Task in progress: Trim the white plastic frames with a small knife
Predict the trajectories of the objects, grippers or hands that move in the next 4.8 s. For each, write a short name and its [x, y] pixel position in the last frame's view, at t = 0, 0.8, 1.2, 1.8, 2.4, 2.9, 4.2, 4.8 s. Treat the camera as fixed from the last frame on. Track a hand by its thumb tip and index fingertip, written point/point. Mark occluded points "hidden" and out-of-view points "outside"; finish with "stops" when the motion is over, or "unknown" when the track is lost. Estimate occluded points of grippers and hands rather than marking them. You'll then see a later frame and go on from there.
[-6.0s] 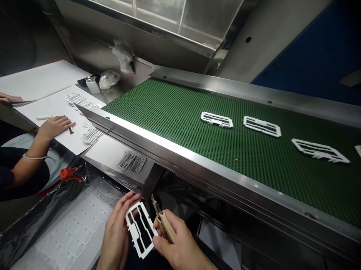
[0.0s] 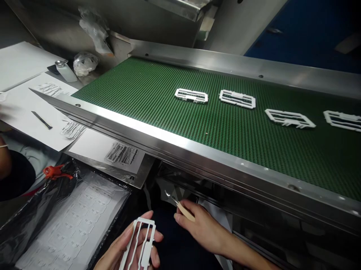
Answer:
white plastic frame: [139, 246] [137, 239] [144, 237] [150, 233] [146, 231] [148, 235] [147, 227] [153, 225]
beige-handled cutting nippers: [182, 208] [177, 215] [172, 225] [169, 232] [173, 235] [172, 236] [169, 218] [177, 228]
left hand: [137, 226]/[149, 213] [135, 220]/[136, 201] [137, 228]/[139, 201] [152, 227]/[146, 201] [150, 218]/[138, 205] [152, 221]/[140, 208] [142, 219]/[136, 204] [143, 229]/[138, 200]
right hand: [176, 216]/[180, 220] [168, 221]/[170, 218] [161, 232]/[163, 227] [155, 242]/[156, 234] [164, 236]/[163, 238] [165, 237]/[162, 242] [156, 233]/[155, 240] [157, 247]/[164, 218]

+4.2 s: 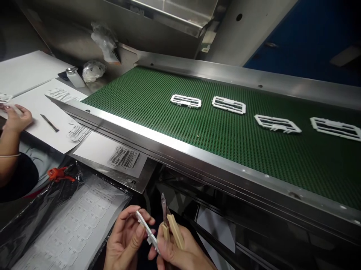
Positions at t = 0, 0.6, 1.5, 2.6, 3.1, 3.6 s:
white plastic frame: [149, 232] [155, 231] [155, 227] [152, 226] [152, 226] [153, 223]
beige-handled cutting nippers: [171, 224] [178, 235] [183, 229] [180, 227] [179, 232] [174, 248]
left hand: [145, 223]/[138, 209] [146, 234]/[141, 205] [142, 221]/[140, 202] [141, 221]/[140, 201] [141, 213]/[142, 204] [135, 198]/[134, 191]
right hand: [158, 238]/[157, 246] [158, 254]/[166, 224] [169, 249]/[168, 225] [163, 249]/[164, 226] [164, 246]/[165, 222] [169, 237]/[163, 229]

